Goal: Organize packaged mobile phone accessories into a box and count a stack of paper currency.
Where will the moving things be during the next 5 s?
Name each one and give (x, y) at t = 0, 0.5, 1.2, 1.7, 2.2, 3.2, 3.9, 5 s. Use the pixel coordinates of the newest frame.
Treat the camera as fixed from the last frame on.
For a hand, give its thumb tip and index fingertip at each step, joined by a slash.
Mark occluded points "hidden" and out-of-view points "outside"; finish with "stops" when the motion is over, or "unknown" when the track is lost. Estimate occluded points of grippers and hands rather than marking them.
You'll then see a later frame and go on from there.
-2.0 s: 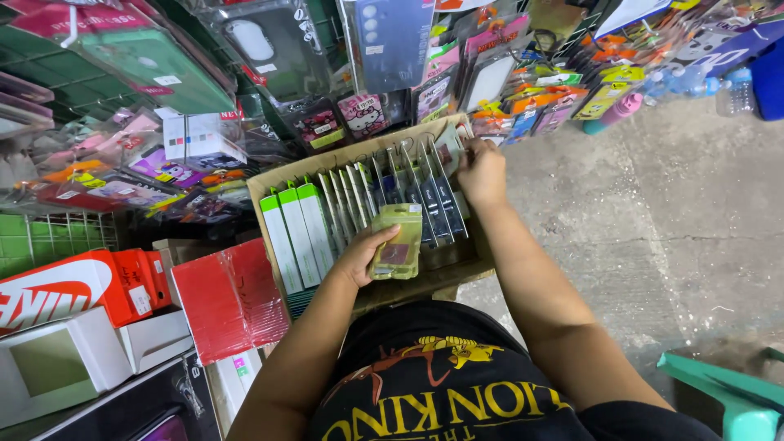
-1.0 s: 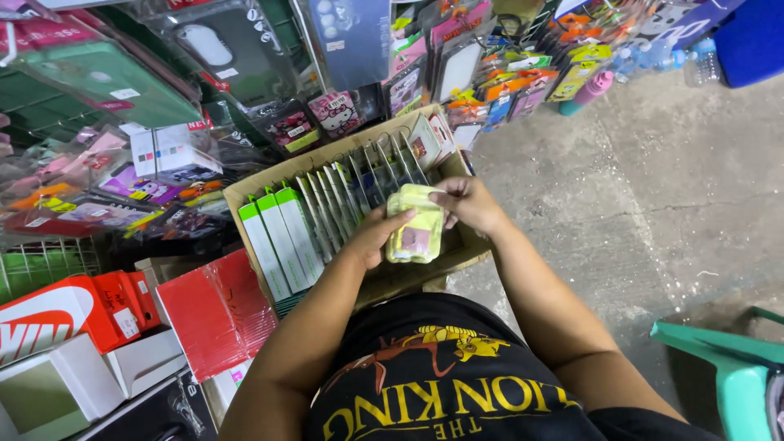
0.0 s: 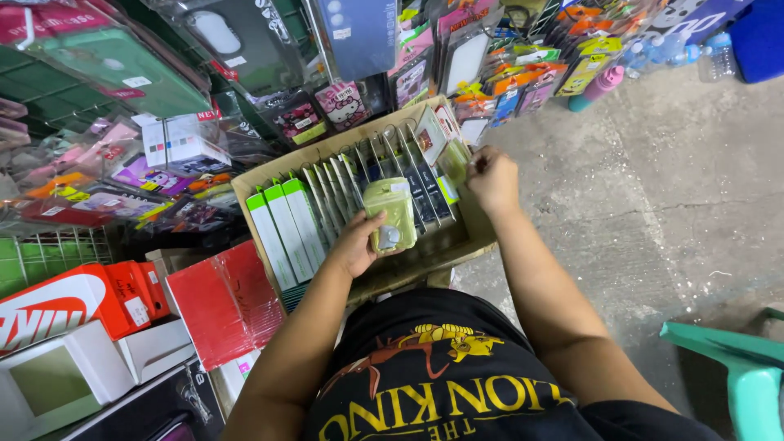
stack of gold accessory packets: (390, 216) (392, 218) (396, 216) (405, 209) (423, 200) (372, 206) (378, 212) (378, 215)
gold packet with silver ring holder: (390, 219) (392, 222) (396, 220) (405, 213) (439, 206) (454, 168) (447, 174) (447, 174)
left hand: (382, 213)/(390, 208) (385, 216)/(392, 210) (389, 214)/(395, 208) (401, 208)/(403, 203) (415, 200)/(421, 198) (362, 209)/(366, 207) (368, 215)/(373, 211) (369, 218)/(372, 210)
right hand: (470, 166)/(476, 162) (462, 166)/(464, 164) (461, 173)/(466, 170) (466, 169)/(479, 159) (459, 187)/(458, 168) (463, 172)/(468, 165) (453, 186)/(444, 174) (459, 178)/(457, 160)

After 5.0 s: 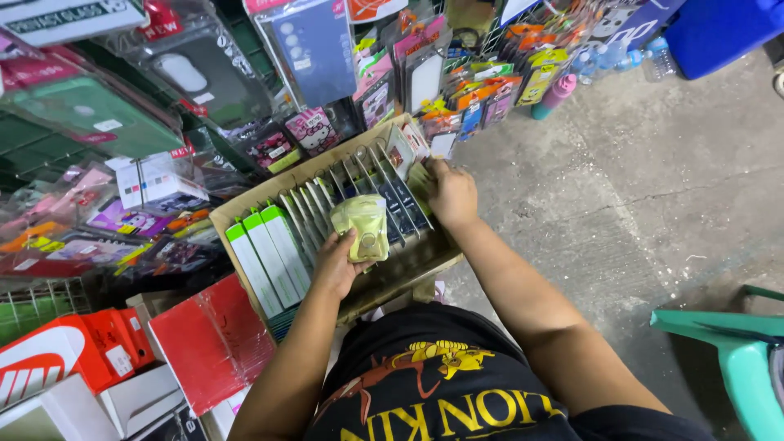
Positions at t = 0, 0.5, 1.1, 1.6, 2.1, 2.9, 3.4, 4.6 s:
stack of gold accessory packets: (361, 228) (362, 227) (389, 220) (402, 214) (352, 213) (348, 221) (406, 208) (400, 198)
gold packet with gold ring holder: (365, 232) (366, 230) (402, 224) (411, 216) (445, 170) (429, 179) hidden hidden
gold packet with silver ring holder: hidden hidden hidden hidden (354, 217) (352, 223) (434, 208) (435, 172)
left hand: (353, 231)/(355, 224) (354, 229)/(358, 224) (384, 223)/(384, 216) (388, 212)/(400, 211) (342, 220)/(347, 219) (339, 228)/(346, 222) (395, 209)/(403, 207) (388, 202)/(396, 200)
right hand: (433, 182)/(429, 166) (435, 193)/(432, 178) (402, 220)/(407, 187) (420, 208)/(416, 188) (457, 174)/(468, 141) (439, 183)/(436, 157) (444, 200)/(442, 180) (440, 161)/(441, 139)

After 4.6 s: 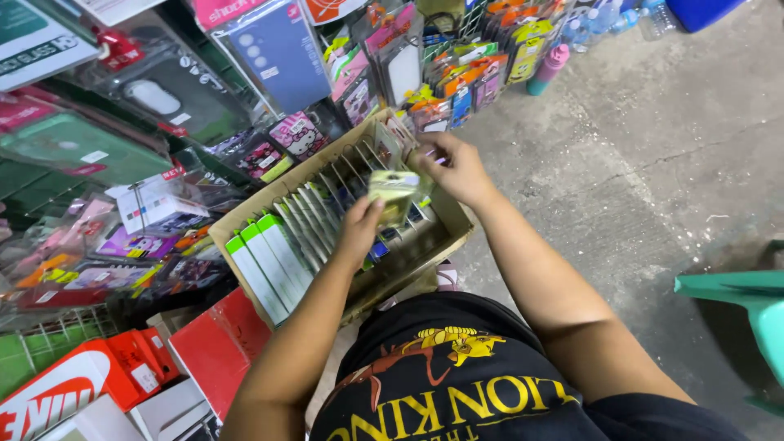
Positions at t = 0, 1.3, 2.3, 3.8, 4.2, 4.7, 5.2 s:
stack of gold accessory packets: (392, 196) (472, 155) (451, 151) (430, 169) hidden hidden hidden
left hand: (381, 201)/(389, 198) (416, 166)/(424, 163) (409, 175)/(413, 178) (406, 164)/(413, 160) (402, 166)/(405, 166) (397, 168)/(400, 168) (401, 162)/(408, 155)
right hand: (426, 156)/(424, 133) (476, 158)/(479, 151) (461, 151)/(461, 145) (442, 169)/(440, 160) (429, 176)/(421, 165) (432, 183)/(424, 173) (424, 211)/(442, 176)

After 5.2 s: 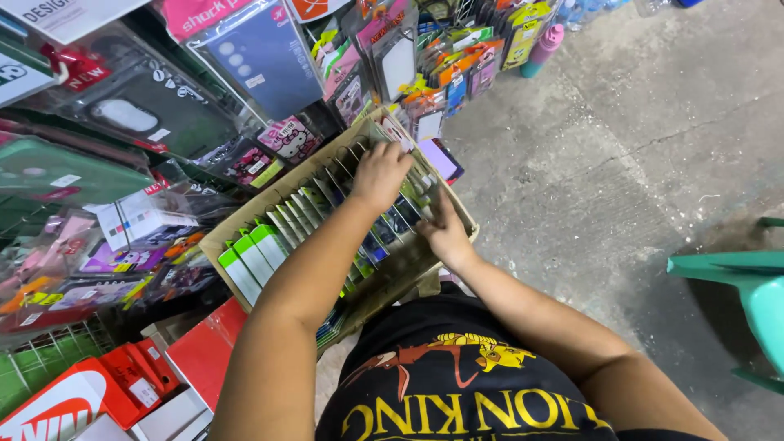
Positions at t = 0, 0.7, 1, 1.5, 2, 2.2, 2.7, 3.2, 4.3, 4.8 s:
right hand: (422, 222)/(440, 184) (415, 194)/(415, 189) (414, 199)/(418, 194) (418, 199)/(414, 192) (418, 201)/(415, 195) stops

